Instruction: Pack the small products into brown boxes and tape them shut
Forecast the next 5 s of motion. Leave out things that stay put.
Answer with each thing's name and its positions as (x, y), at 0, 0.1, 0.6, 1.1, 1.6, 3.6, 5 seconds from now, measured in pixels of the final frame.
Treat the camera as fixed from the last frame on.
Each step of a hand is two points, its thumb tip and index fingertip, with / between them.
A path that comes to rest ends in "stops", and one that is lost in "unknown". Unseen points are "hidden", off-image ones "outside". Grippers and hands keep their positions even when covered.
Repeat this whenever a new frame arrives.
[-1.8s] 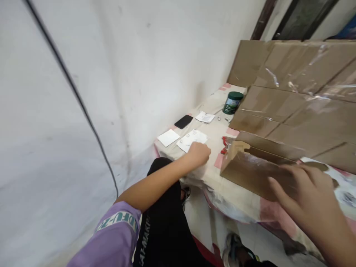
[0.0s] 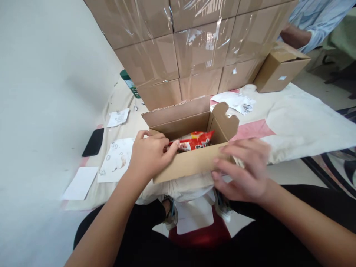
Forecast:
brown cardboard box with notched flaps: (188, 144) (188, 151) (177, 153) (184, 144) (179, 132) (169, 129) (169, 129)
red snack packet: (192, 142) (192, 151) (192, 151) hidden hidden hidden hidden
left hand: (176, 141)/(169, 154) (173, 146)/(165, 157) (134, 133)/(142, 130) (165, 156)/(171, 141) (167, 144)/(168, 126) (164, 143)/(161, 124) (163, 142)/(159, 122)
right hand: (217, 168)/(212, 165) (234, 153)/(243, 132) (215, 163)/(198, 142) (208, 134)/(209, 114) (241, 91)/(233, 103) (222, 109)/(224, 112) (225, 111)/(225, 115)

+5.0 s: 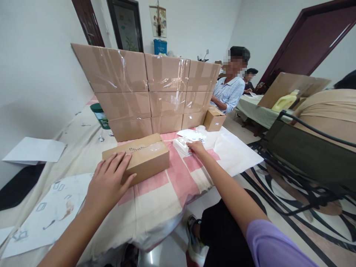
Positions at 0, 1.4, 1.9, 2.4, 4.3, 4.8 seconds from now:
left hand: (132, 173)/(130, 153) (133, 172)/(129, 154) (134, 173)/(132, 154) (183, 167)/(188, 163) unknown
right hand: (186, 143)/(187, 146) (187, 144)/(190, 148) (186, 144)/(191, 147) (186, 146)/(191, 148) (154, 192)/(150, 186) (161, 157)/(156, 137)

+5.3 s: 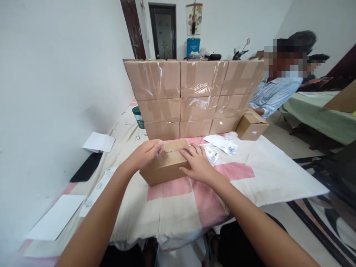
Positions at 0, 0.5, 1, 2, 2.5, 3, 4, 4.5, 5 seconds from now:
brown cardboard box with notched flaps: (167, 162) (166, 162) (165, 162) (162, 164) stops
left hand: (162, 142)/(157, 155) (163, 143)/(160, 153) (163, 155)/(161, 149) (162, 151)/(161, 147) (161, 152)/(161, 147) unknown
right hand: (182, 168)/(179, 149) (182, 169)/(178, 151) (182, 168)/(178, 151) (240, 156)/(231, 151) (232, 155)/(229, 156) (235, 158)/(228, 155) (199, 166)/(201, 166) (192, 165)/(194, 164) (190, 167)/(192, 164)

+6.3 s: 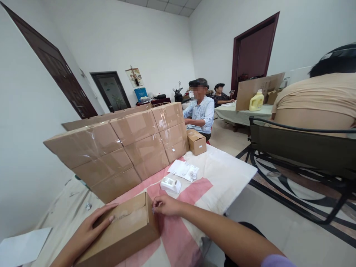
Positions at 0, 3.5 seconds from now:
brown cardboard box with notched flaps: (120, 234) (207, 152)
left hand: (113, 215)/(118, 206) (84, 195)/(86, 194)
right hand: (154, 213)/(155, 210) (87, 203)/(82, 201)

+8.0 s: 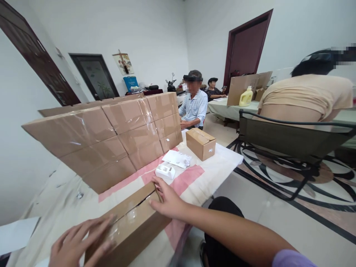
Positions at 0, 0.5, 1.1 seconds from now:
long brown box with clear tape: (129, 227) (133, 220) (131, 225)
right hand: (150, 207)/(152, 179) (155, 203)/(150, 197) (155, 200)/(151, 196)

